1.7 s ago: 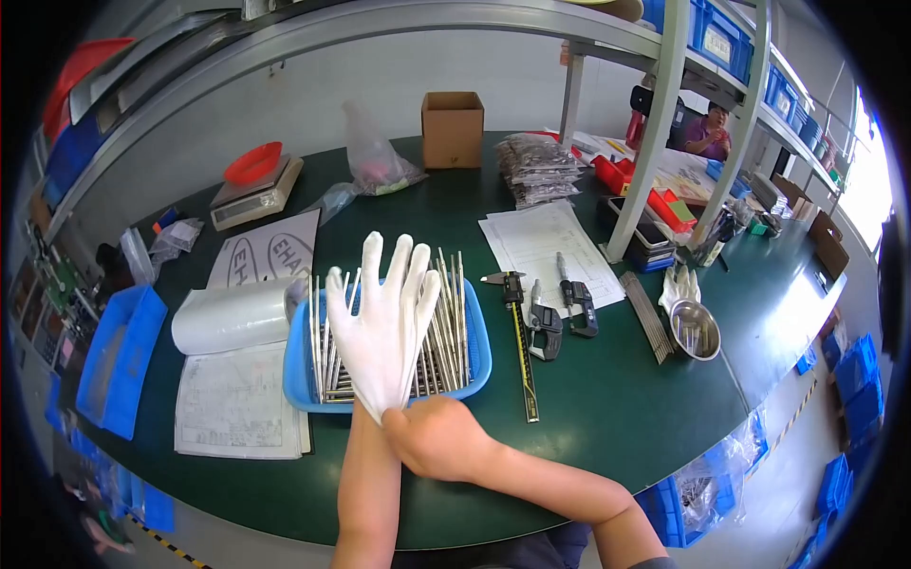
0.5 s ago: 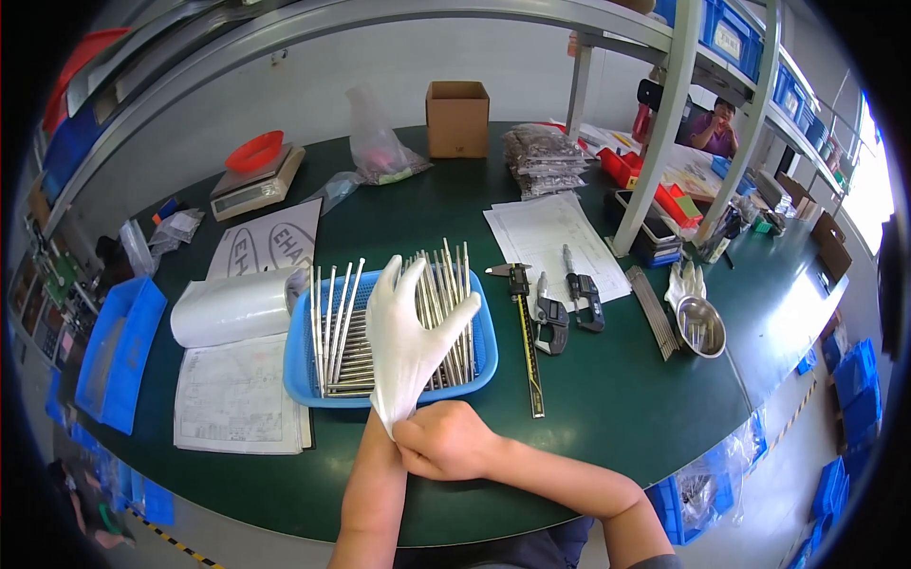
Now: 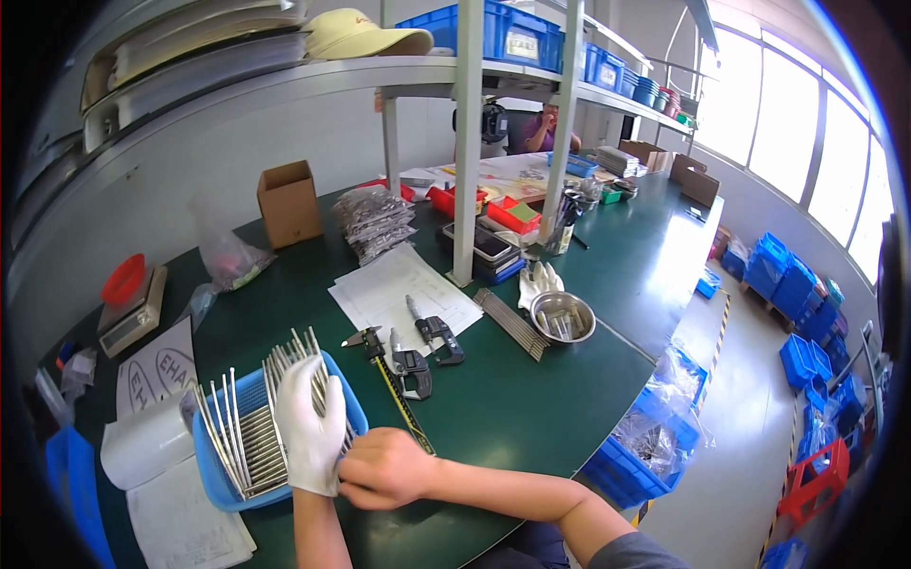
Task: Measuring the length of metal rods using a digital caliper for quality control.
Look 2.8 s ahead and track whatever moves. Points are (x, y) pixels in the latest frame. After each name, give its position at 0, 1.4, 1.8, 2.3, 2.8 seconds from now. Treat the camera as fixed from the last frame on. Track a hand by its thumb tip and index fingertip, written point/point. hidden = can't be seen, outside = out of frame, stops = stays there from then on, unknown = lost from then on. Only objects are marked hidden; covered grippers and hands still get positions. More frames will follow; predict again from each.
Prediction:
left hand: (333, 383)/(318, 362) (384, 495)/(383, 486) stops
right hand: (345, 484)/(361, 475) (411, 449)/(419, 449) stops

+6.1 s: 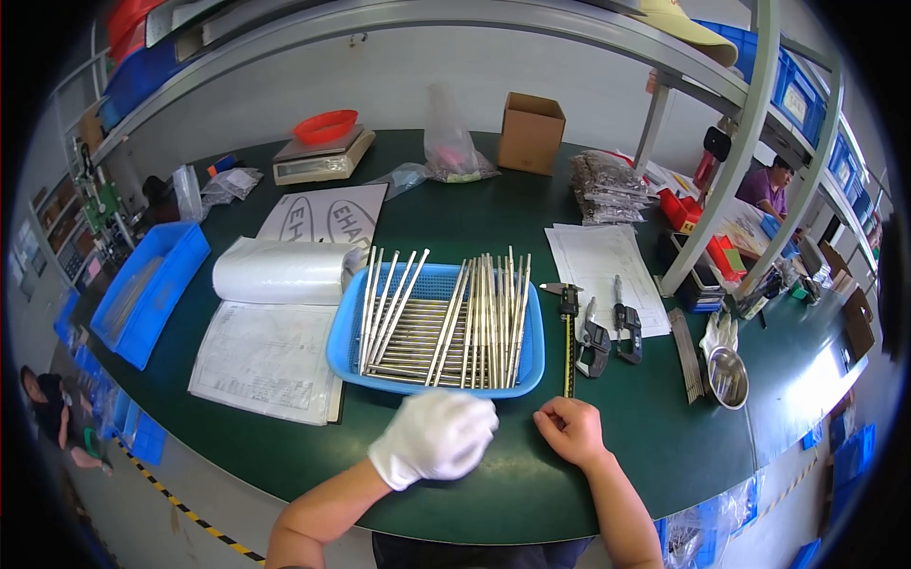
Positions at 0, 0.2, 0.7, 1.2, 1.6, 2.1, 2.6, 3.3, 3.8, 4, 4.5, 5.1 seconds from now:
bunch of metal rods: (386, 309) (386, 309) (366, 300) (344, 280) (354, 270) (374, 302) (380, 285) (429, 308) (460, 319) stops
left hand: (477, 425)/(481, 418) (380, 293)/(372, 295) (363, 291)/(350, 284) (351, 275)/(342, 289) (368, 258)/(364, 259) (364, 325)/(361, 324) (382, 302)/(370, 290) (451, 297)/(447, 301) (482, 298)/(488, 299) (494, 305)/(498, 302) (493, 298)/(468, 260) (455, 291)/(455, 290)

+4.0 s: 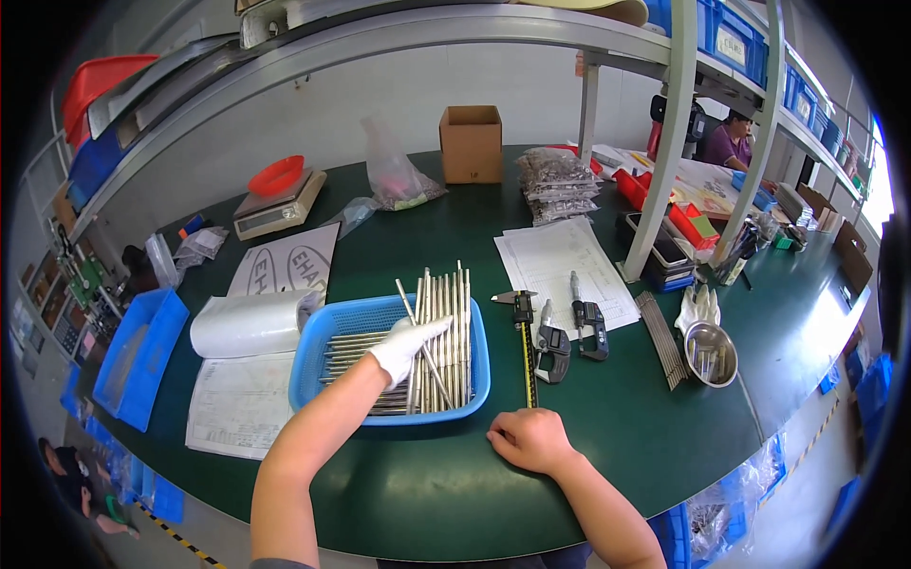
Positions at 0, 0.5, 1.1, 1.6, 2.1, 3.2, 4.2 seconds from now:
digital caliper: (527, 341) (527, 341) (527, 341) (529, 347) (532, 336) (493, 371) (527, 416)
left hand: (449, 325)/(455, 320) (448, 318)/(420, 284) (414, 316)/(416, 314) (403, 307)/(402, 320) (423, 306)/(423, 323) (404, 324)/(427, 337) (460, 378)/(483, 372)
right hand: (494, 434)/(500, 434) (497, 433)/(503, 432) (511, 414)/(516, 416) (532, 398)/(543, 391) (549, 384)/(552, 375) (567, 394)/(573, 388) (509, 430)/(543, 412)

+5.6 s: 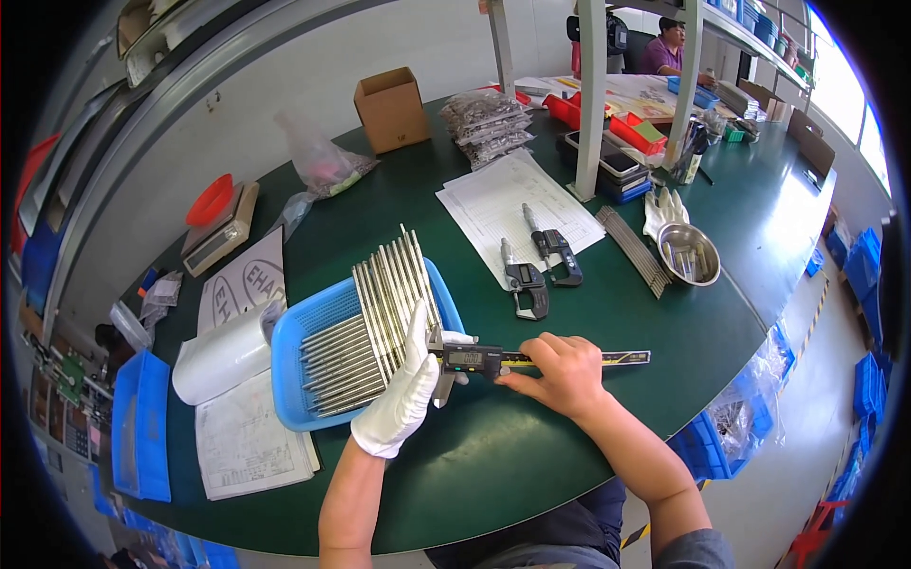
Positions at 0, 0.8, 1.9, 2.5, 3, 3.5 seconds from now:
digital caliper: (524, 360) (532, 356) (506, 374) stops
steel rod: hidden hidden (306, 346) (299, 324) (310, 319) (318, 326)
left hand: (429, 354)/(420, 300) (366, 324)/(362, 319) (275, 317)/(292, 332) (276, 322)/(290, 315) (323, 329)/(307, 294) (308, 331)/(312, 300)
right hand: (501, 380)/(530, 357) (506, 375)/(544, 353) (473, 400)/(508, 373) stops

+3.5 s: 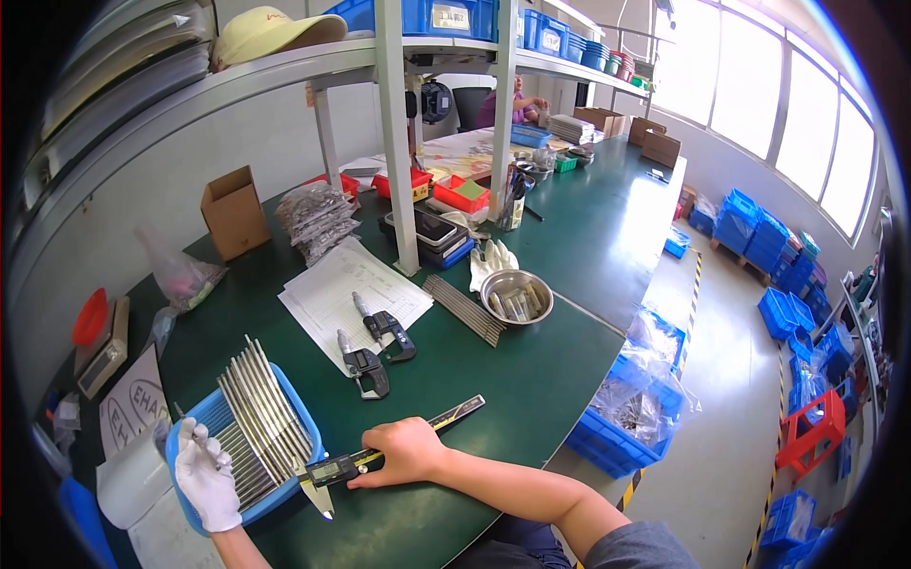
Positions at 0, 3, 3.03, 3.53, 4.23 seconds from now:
digital caliper: (376, 454) (388, 441) (386, 443) (384, 458) (435, 481)
steel rod: (199, 440) (276, 527) (276, 530) (305, 546) (312, 538)
left hand: (192, 445)/(188, 417) (245, 525)/(276, 528) (245, 525)/(275, 524) (248, 543)/(284, 535) (269, 529)/(315, 529)
right hand: (354, 483)/(378, 453) (365, 468)/(376, 440) (372, 466)/(382, 438) (382, 475)/(391, 450) (431, 498)/(441, 473)

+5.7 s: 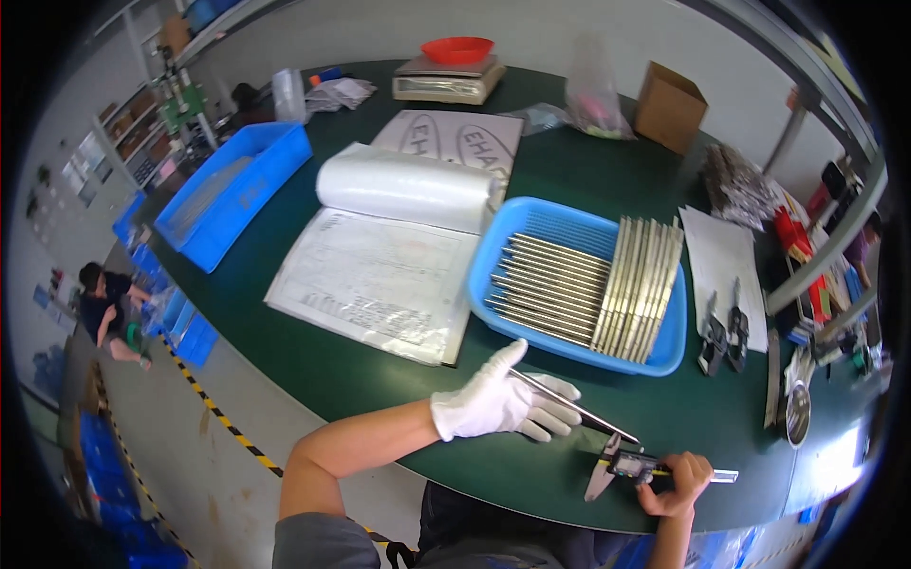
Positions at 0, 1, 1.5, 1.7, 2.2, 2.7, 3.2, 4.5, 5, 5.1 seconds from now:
digital caliper: (658, 469) (658, 474) (625, 493) (615, 520) (620, 508) (609, 502) (598, 501) (598, 475) (591, 471) (590, 472)
steel rod: (569, 405) (566, 411) (578, 416) (575, 416) (574, 419) (576, 419) (576, 418) (576, 420) (573, 427) (574, 427)
left hand: (521, 338)/(572, 398) (535, 354)/(565, 406) (543, 375)/(572, 407) (536, 380)/(567, 409) (529, 377)/(557, 412) (527, 379)/(556, 410) (530, 376)/(560, 409) (529, 376)/(557, 409) (519, 372)/(548, 412) (519, 373)/(548, 412)
right hand: (637, 480)/(666, 469) (622, 486)/(673, 475) (610, 507)/(648, 479) (605, 523)/(662, 493) (620, 514)/(673, 497) (614, 512)/(676, 502) (621, 518)/(682, 509) (619, 494)/(655, 492) (623, 495)/(655, 462) (623, 496)/(655, 461)

